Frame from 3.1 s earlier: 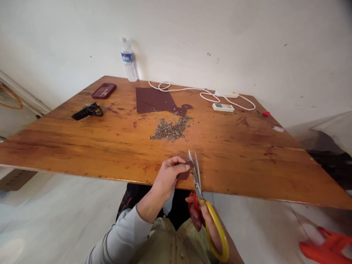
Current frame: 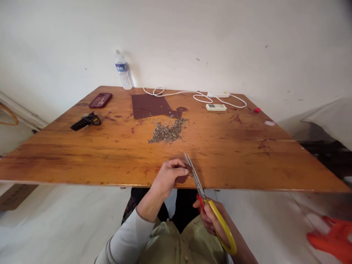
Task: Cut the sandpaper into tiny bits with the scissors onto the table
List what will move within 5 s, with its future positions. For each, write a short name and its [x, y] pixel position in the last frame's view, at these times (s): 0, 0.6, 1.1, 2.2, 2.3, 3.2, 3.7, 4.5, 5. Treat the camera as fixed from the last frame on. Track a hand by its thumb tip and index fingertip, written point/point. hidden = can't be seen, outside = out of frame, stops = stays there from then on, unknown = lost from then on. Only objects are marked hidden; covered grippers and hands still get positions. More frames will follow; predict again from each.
scissors with red and yellow handles: [202, 197] [198, 194] [194, 194] stops
small maroon sandpaper piece: [183, 175] [183, 172] [182, 167] [185, 167] [185, 167] [186, 170] stops
left hand: [192, 172]/[184, 172] [192, 168]/[182, 169] [188, 161]/[178, 165] [189, 161]/[180, 163] [189, 162]/[180, 164] [189, 161]/[182, 166] stops
right hand: [204, 201]/[194, 210] [190, 202]/[196, 207] [199, 200]/[185, 210] [198, 202]/[182, 207] [196, 199]/[183, 207] [194, 203]/[185, 212] [194, 202]/[182, 209] stops

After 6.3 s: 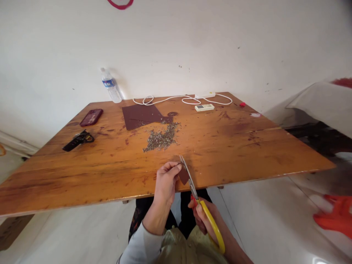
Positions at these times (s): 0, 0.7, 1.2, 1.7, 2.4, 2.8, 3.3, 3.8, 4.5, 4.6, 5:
scissors with red and yellow handles: [196, 196] [198, 196] [198, 196] [199, 196] [200, 196] [201, 196] [202, 196] [202, 196] [203, 196] stops
small maroon sandpaper piece: [184, 174] [184, 175] [184, 175] [184, 176] [184, 177] [184, 178] [184, 180] stops
left hand: [186, 165]/[180, 167] [188, 165]/[181, 167] [186, 165]/[182, 168] [187, 166]/[181, 168] [186, 168]/[181, 169] [187, 169]/[181, 169] [188, 170]/[181, 171] [188, 170]/[182, 172] stops
right hand: [196, 202]/[189, 212] [197, 201]/[190, 211] [198, 200]/[189, 208] [199, 200]/[189, 206] [200, 200]/[191, 206] [200, 200]/[192, 208] [200, 199]/[193, 207] [202, 200]/[193, 208] [202, 202]/[195, 207] [203, 201]/[193, 203] [201, 200]/[197, 206]

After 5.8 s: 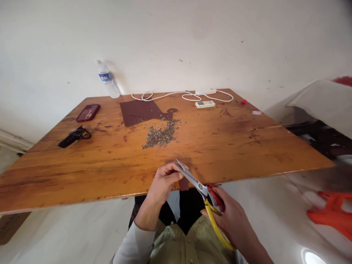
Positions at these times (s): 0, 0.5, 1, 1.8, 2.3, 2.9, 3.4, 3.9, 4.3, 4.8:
scissors with red and yellow handles: [205, 193] [206, 194] [208, 193] [208, 196] [207, 197] [209, 196] [206, 196] [205, 195] [204, 200] [200, 201]
small maroon sandpaper piece: [184, 181] [184, 177] [184, 176] [184, 177] [184, 178] [184, 179] [182, 176] stops
left hand: [188, 174]/[184, 175] [186, 167]/[180, 173] [185, 168]/[180, 171] [186, 170]/[180, 172] [185, 170]/[180, 174] [185, 171]/[182, 175] [183, 165]/[177, 172] stops
right hand: [206, 207]/[206, 194] [207, 208]/[205, 196] [209, 207]/[210, 193] [210, 212]/[206, 199] [210, 215]/[216, 214] [210, 212]/[217, 212] [210, 211]/[209, 206] [203, 209]/[206, 203] [196, 216]/[202, 218] [202, 209]/[193, 214]

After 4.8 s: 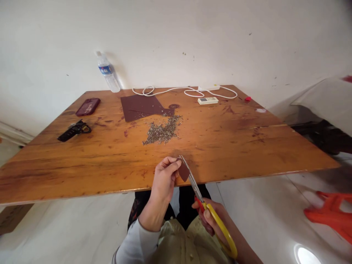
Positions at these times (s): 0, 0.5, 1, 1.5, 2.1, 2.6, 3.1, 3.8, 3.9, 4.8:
right hand: [203, 206]/[193, 211] [199, 206]/[194, 217] [201, 204]/[192, 209] [202, 204]/[198, 217] [202, 204]/[194, 210] [200, 205]/[199, 217] [202, 202]/[191, 207] [204, 203]/[194, 211] [203, 202]/[192, 209] [201, 200]/[190, 205]

